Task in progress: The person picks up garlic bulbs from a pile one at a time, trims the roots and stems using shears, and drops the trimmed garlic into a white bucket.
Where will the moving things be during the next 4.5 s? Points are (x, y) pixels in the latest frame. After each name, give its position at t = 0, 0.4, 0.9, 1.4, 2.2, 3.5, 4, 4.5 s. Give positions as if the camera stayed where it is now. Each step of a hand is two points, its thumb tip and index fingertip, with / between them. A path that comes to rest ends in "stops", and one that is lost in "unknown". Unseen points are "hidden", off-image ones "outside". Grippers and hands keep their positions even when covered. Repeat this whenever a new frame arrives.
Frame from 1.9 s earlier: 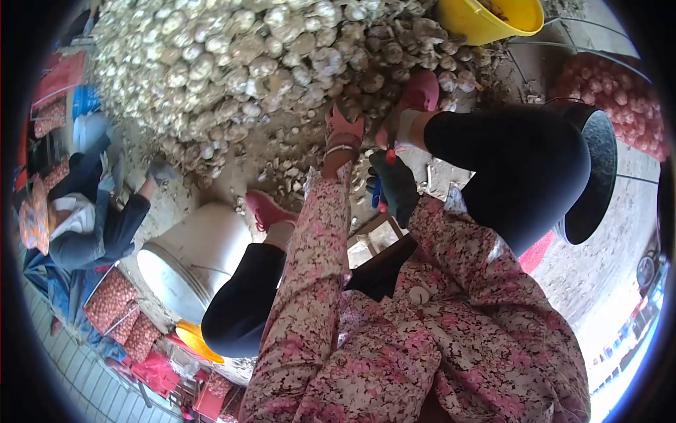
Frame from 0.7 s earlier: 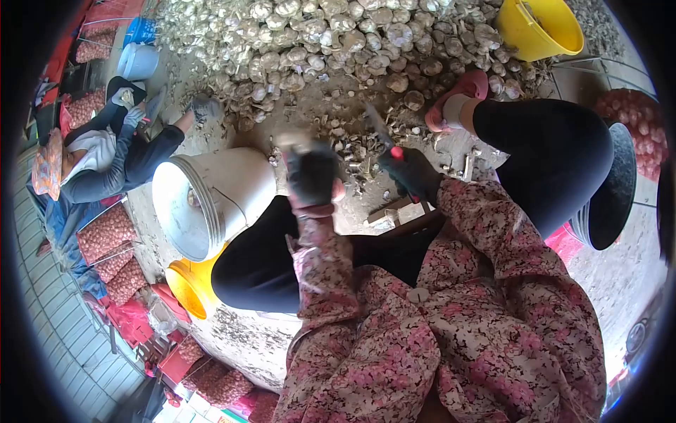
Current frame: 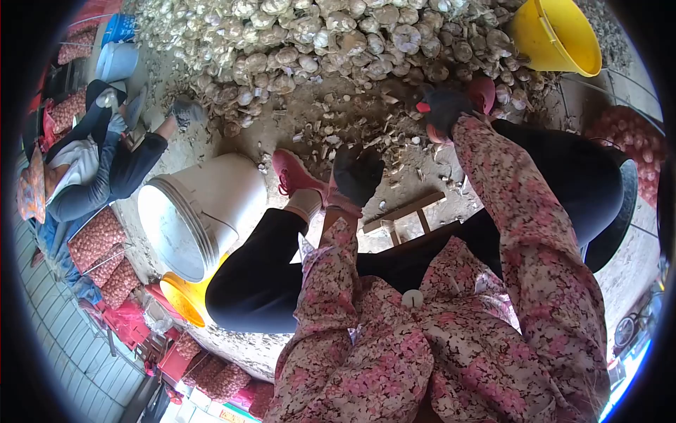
red and blue handled shears: (420, 106) (394, 173) (384, 188) (385, 187) (432, 153) (425, 147) (393, 195) (401, 166)
garlic bulb: (357, 153) (335, 154) (330, 171) (345, 173) (174, 255) hidden hidden hidden
garlic bulb: (416, 108) (416, 108) (416, 108) (416, 108) (416, 108) (346, 118) (350, 174) (278, 184)
left hand: (341, 145)/(361, 145) (321, 150)/(343, 144) (348, 185)/(315, 164) (367, 184)/(332, 162) (184, 258)/(182, 240) (334, 133)/(348, 108) (361, 193)/(333, 163) (275, 203)/(270, 175)
right hand: (432, 109)/(429, 93) (406, 193)/(409, 166) (400, 207)/(400, 161) (397, 205)/(397, 168) (440, 165)/(439, 147) (424, 170)/(436, 135) (399, 210)/(402, 183) (397, 184)/(402, 173)

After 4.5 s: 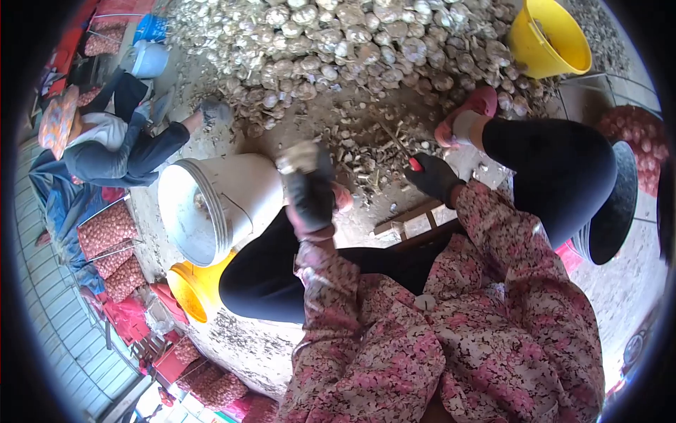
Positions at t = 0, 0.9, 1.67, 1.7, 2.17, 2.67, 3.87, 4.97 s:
red and blue handled shears: (410, 158) (430, 118) (405, 155) (404, 154) (413, 160) (405, 166) (423, 123) (398, 168)
garlic bulb: hidden (359, 34) (367, 140) (366, 139) (393, 145) (360, 148) hidden hidden
garlic bulb: hidden hidden hidden hidden hidden hidden (299, 14) (363, 162)
left hand: (295, 172)/(292, 150) (369, 41)/(343, 34) (380, 154)/(354, 129) (382, 155)/(355, 130) (396, 158)/(382, 135) (366, 160)/(363, 145) (306, 18)/(278, 17) (383, 171)/(358, 149)
right hand: (406, 173)/(410, 165) (421, 124)/(429, 116) (411, 174)/(418, 142) (411, 173)/(418, 143) (414, 164)/(418, 160) (398, 186)/(403, 174) (410, 128)/(407, 136) (411, 180)/(411, 159)

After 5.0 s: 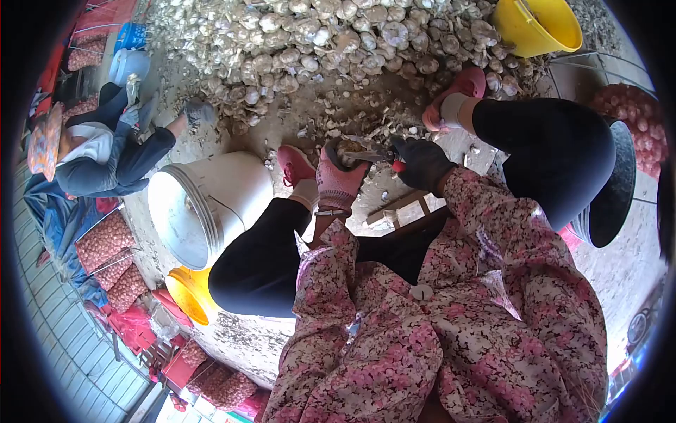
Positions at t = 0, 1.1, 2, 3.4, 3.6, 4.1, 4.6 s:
red and blue handled shears: (384, 157) (385, 163) (403, 116) (400, 142) (413, 138) (385, 153) (390, 151)
garlic bulb: hidden hidden (272, 37) (357, 149) (330, 147) (337, 141) (168, 229)
garlic bulb: hidden hidden hidden (386, 187) (386, 206) stops
left hand: (369, 160)/(341, 139) (331, 168)/(339, 147) (282, 42)/(279, 37) (364, 158)/(350, 138) (338, 153)/(320, 136) (338, 147)/(347, 140) (286, 179)/(285, 169)
right hand: (399, 167)/(397, 146) (383, 184)/(385, 173) (388, 128)/(391, 138) (411, 145)/(413, 139) (413, 149)/(417, 139) (381, 166)/(386, 157) (385, 167)/(394, 166)

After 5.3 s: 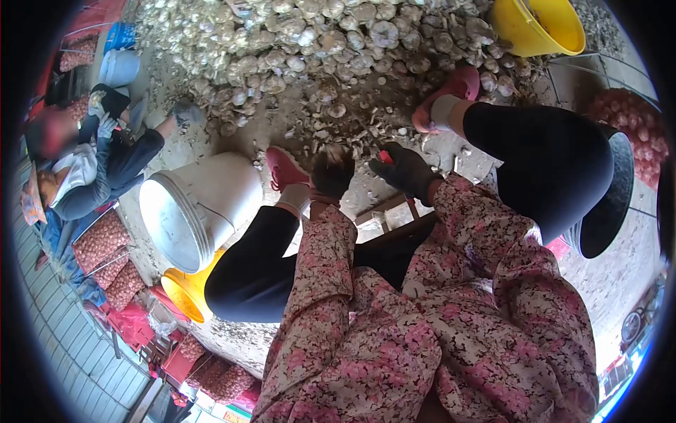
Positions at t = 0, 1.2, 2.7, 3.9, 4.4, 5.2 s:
red and blue handled shears: (380, 152) (364, 163) (354, 248) (367, 159) (371, 155) (379, 121)
garlic bulb: (336, 155) (302, 190) (157, 217) hidden hidden hidden
garlic bulb: hidden hidden hidden (310, 141) (227, 188) hidden
garlic bulb: (337, 109) (337, 109) (337, 109) (337, 109) (337, 109) (323, 95)
left hand: (326, 156)/(336, 158) (332, 173)/(305, 141) (253, 165)/(251, 163) (297, 142)/(320, 132) (224, 204)/(229, 184) (334, 105)/(313, 94)
right hand: (372, 167)/(381, 155) (369, 181)/(373, 140) (384, 222)/(371, 181) (370, 175)/(383, 145) (364, 171)/(370, 168) (376, 135)/(386, 123)

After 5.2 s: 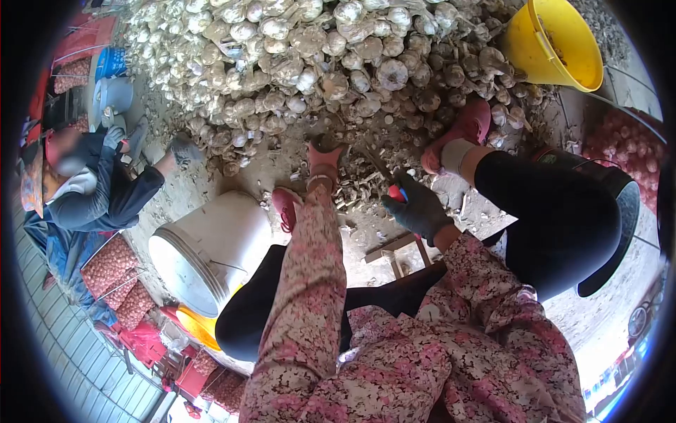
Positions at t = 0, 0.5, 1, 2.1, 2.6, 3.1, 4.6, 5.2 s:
red and blue handled shears: (390, 182) (379, 211) (383, 223) (378, 242) (385, 225) (404, 197) (391, 224) (383, 236)
garlic bulb: (327, 141) (335, 233) (352, 242) (342, 305) (302, 281) hidden hidden hidden
garlic bulb: hidden hidden hidden hidden hidden hidden (352, 220) (308, 236)
left hand: (340, 145)/(316, 133) (348, 205)/(325, 181) (359, 219)/(339, 196) (322, 236)/(329, 224) (275, 240)/(281, 228) (329, 124)/(320, 111) (361, 232)/(351, 219) (313, 247)/(316, 224)
right hand: (387, 200)/(396, 183) (391, 230)/(398, 193) (395, 244)/(398, 205) (373, 262)/(377, 236) (378, 242)/(383, 227) (389, 203)/(389, 209) (405, 234)/(401, 215) (379, 256)/(381, 229)

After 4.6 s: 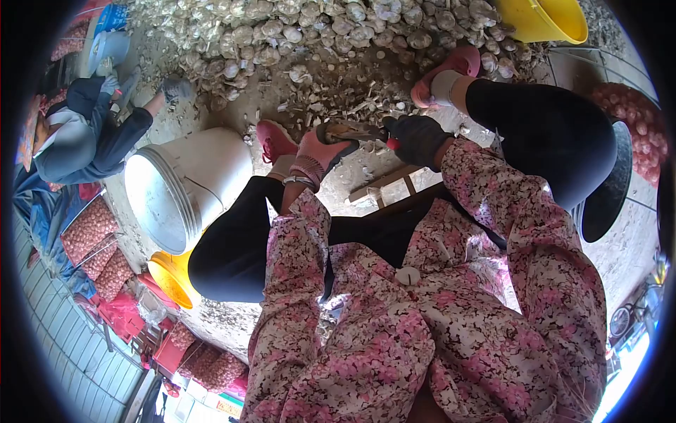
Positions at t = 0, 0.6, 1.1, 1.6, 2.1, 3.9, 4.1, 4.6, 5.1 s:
red and blue handled shears: (380, 135) (372, 142) (373, 136) (378, 117) (372, 109) (386, 105) (389, 95) (372, 98) (365, 128)
garlic bulb: (339, 132) (294, 116) (329, 134) hidden hidden hidden hidden hidden hidden
garlic bulb: (299, 74) (299, 74) (299, 74) (296, 73) (312, 94) hidden hidden hidden hidden
garlic bulb: hidden hidden hidden hidden hidden hidden (269, 36) (280, 74) (327, 123)
left hand: (349, 143)/(338, 134) (298, 127)/(303, 107) (312, 124)/(324, 119) (300, 78)/(283, 66) (300, 84)/(307, 71) (262, 62)/(251, 60) (280, 28)/(258, 47) (291, 78)/(292, 72) (336, 135)/(318, 114)
right hand: (395, 146)/(391, 128) (367, 161)/(370, 138) (370, 153)/(374, 147) (366, 126)/(374, 128) (360, 120)/(368, 108) (373, 106)/(372, 112) (378, 97)/(377, 107) (366, 113)/(376, 80) (378, 146)/(378, 106)

